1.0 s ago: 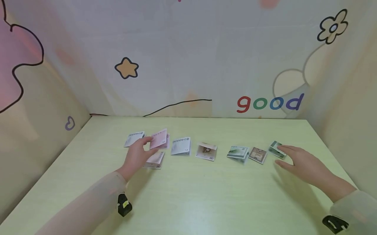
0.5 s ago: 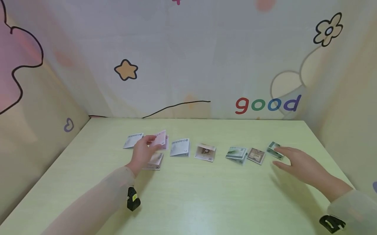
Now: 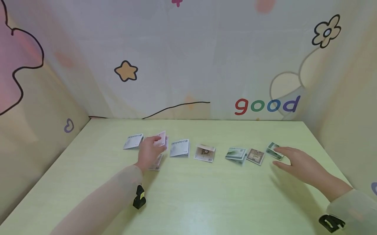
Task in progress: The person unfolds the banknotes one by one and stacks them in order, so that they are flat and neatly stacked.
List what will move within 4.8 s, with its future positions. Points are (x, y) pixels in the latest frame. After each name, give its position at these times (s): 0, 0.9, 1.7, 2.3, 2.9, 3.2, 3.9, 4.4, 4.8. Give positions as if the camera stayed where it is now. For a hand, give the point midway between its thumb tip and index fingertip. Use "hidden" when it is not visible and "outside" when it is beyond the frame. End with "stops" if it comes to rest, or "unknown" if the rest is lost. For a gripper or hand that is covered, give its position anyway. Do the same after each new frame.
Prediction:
pink 100 banknote: (161, 140) (162, 140) (158, 141) (151, 134) (152, 131) (156, 132) (168, 137) (182, 140) (190, 143)
left hand: (168, 140) (167, 140) (156, 133) (142, 127) (142, 128) (145, 131) (157, 136) (168, 139) (175, 140)

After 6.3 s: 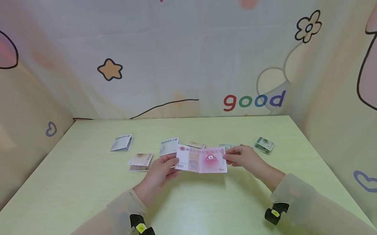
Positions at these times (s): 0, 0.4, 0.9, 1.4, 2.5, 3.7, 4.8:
pink 100 banknote: (201, 159) (204, 164) (206, 170) (208, 178) (208, 185) (206, 184) (205, 185)
left hand: (181, 154) (183, 159) (184, 166) (186, 175) (187, 178) (189, 186) (184, 163)
right hand: (222, 153) (226, 157) (228, 162) (228, 170) (225, 177) (213, 191) unknown

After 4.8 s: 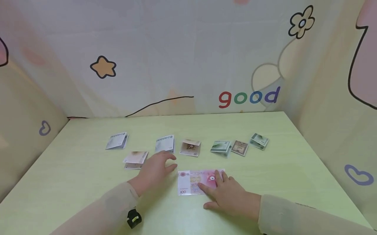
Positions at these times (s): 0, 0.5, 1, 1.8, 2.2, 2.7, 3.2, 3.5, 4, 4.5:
green 50 banknote: (165, 144) (165, 144) (168, 143) (169, 144) (164, 146) (161, 148) (164, 145) (167, 149) (177, 153) (190, 158)
left hand: (179, 160) (175, 146) (175, 145) (173, 141) (165, 136) (153, 137) (152, 140) (155, 144) (163, 148) (173, 153)

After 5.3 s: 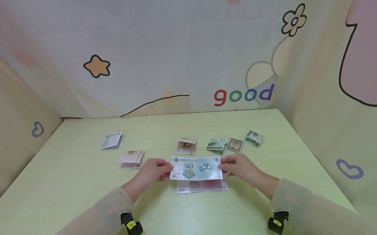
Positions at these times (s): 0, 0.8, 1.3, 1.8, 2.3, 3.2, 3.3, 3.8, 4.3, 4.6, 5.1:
green 50 banknote: (196, 168) (202, 176) (203, 179) (202, 180) stops
left hand: (176, 165) (182, 175) (181, 178) (181, 177) (185, 176) (135, 140) (128, 139) (123, 139) (119, 138) (111, 131) (106, 123)
right hand: (218, 162) (221, 165) (220, 171) (219, 175) (210, 181) (209, 185) (209, 185) (209, 186) (208, 185) (208, 184) (207, 182)

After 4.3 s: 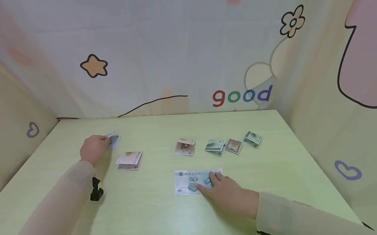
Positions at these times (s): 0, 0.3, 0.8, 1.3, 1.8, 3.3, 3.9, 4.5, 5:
green 50 banknote: (112, 140) (111, 141) (108, 135) (121, 131) (142, 140) (187, 161) (191, 167) (197, 171) (199, 175)
left hand: (116, 138) (108, 132) (103, 124) (111, 123) (129, 134) (168, 152) (172, 164) (177, 174) (179, 178)
right hand: (206, 186) (206, 185) (205, 183) (206, 176) (206, 172) (210, 163) (215, 163) (218, 162) (218, 168)

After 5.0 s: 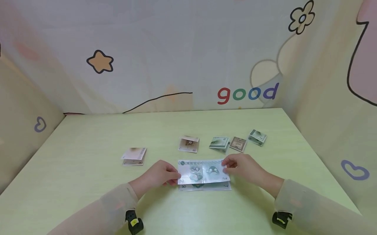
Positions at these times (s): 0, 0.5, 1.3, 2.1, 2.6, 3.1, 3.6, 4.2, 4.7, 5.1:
brown 20 banknote: (134, 156) (134, 156) (134, 156) (134, 156) (134, 156) (137, 156) (137, 156) (142, 155) (151, 153) (165, 157)
left hand: (183, 174) (182, 177) (182, 179) (187, 176) (163, 163) (139, 155) (138, 151) (137, 140) (141, 139) (152, 143)
right hand: (222, 166) (222, 169) (222, 173) (208, 186) (208, 188) (208, 189) (207, 188) (210, 185) (210, 178) (208, 170)

